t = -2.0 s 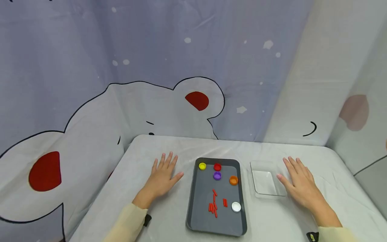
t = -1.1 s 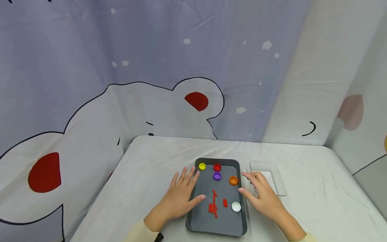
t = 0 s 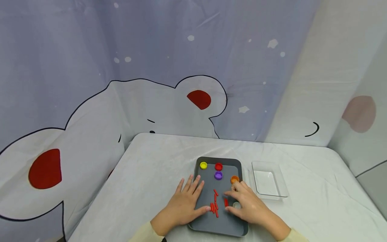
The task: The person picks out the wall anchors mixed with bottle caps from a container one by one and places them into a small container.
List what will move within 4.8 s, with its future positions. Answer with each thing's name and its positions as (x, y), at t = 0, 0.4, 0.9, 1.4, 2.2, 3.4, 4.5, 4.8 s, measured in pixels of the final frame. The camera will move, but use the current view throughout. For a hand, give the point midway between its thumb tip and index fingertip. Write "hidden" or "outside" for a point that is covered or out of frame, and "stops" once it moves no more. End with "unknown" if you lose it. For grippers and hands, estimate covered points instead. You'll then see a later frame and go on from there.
red wall anchor: (227, 202) (227, 202) (227, 201) (227, 200) (256, 175) (264, 177) stops
right hand: (222, 200) (222, 202) (223, 202) (224, 200) (252, 176) (262, 169) (229, 193) (225, 198)

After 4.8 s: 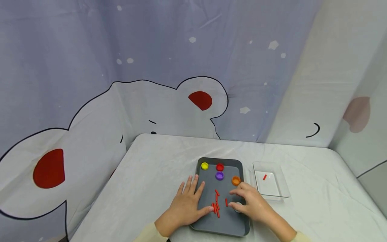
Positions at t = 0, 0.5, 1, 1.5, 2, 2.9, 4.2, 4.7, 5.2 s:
red wall anchor: (227, 202) (227, 202) (227, 202) (227, 202) (236, 189) (265, 173) hidden hidden (257, 180)
right hand: (226, 198) (223, 202) (223, 202) (225, 202) (233, 189) (263, 174) (244, 179) (230, 184) (219, 189)

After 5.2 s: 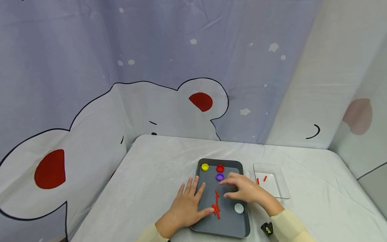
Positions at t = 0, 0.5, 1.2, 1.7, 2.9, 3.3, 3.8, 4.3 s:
red wall anchor: (218, 194) (218, 194) (217, 194) (219, 192) (261, 179) (271, 178) (276, 178) hidden
right hand: (219, 190) (215, 193) (214, 194) (216, 191) (257, 180) (267, 178) (272, 178) (256, 182)

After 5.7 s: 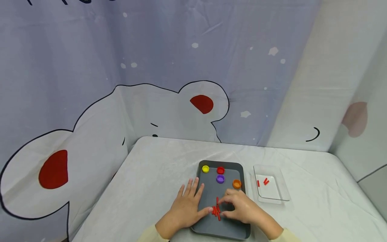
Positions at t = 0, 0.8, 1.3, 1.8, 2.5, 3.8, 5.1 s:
red wall anchor: (219, 210) (219, 210) (219, 209) (219, 210) (220, 211) (229, 198) (272, 181)
right hand: (216, 209) (216, 210) (216, 210) (216, 210) (216, 210) (227, 199) (270, 181)

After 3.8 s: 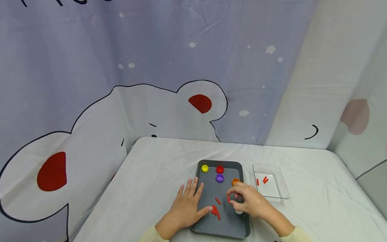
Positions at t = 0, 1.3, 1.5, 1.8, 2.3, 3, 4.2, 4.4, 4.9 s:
red wall anchor: (229, 198) (272, 179) (273, 179) (270, 183) stops
right hand: (227, 198) (269, 179) (270, 179) (270, 177) (245, 184) (218, 199) (215, 201) (216, 201) (217, 198)

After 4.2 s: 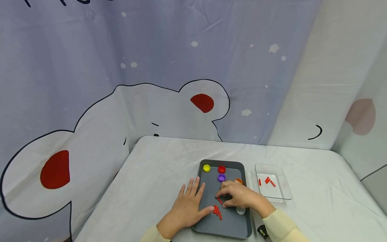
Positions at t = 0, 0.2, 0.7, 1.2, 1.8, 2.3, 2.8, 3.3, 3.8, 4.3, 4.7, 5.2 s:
red wall anchor: (220, 201) (220, 201) (221, 198) (241, 188) (263, 182) (272, 181) (265, 184) stops
right hand: (217, 201) (217, 201) (219, 197) (238, 188) (260, 181) (268, 181) (270, 178) (248, 186) (231, 197) (222, 208) (220, 211) (218, 214)

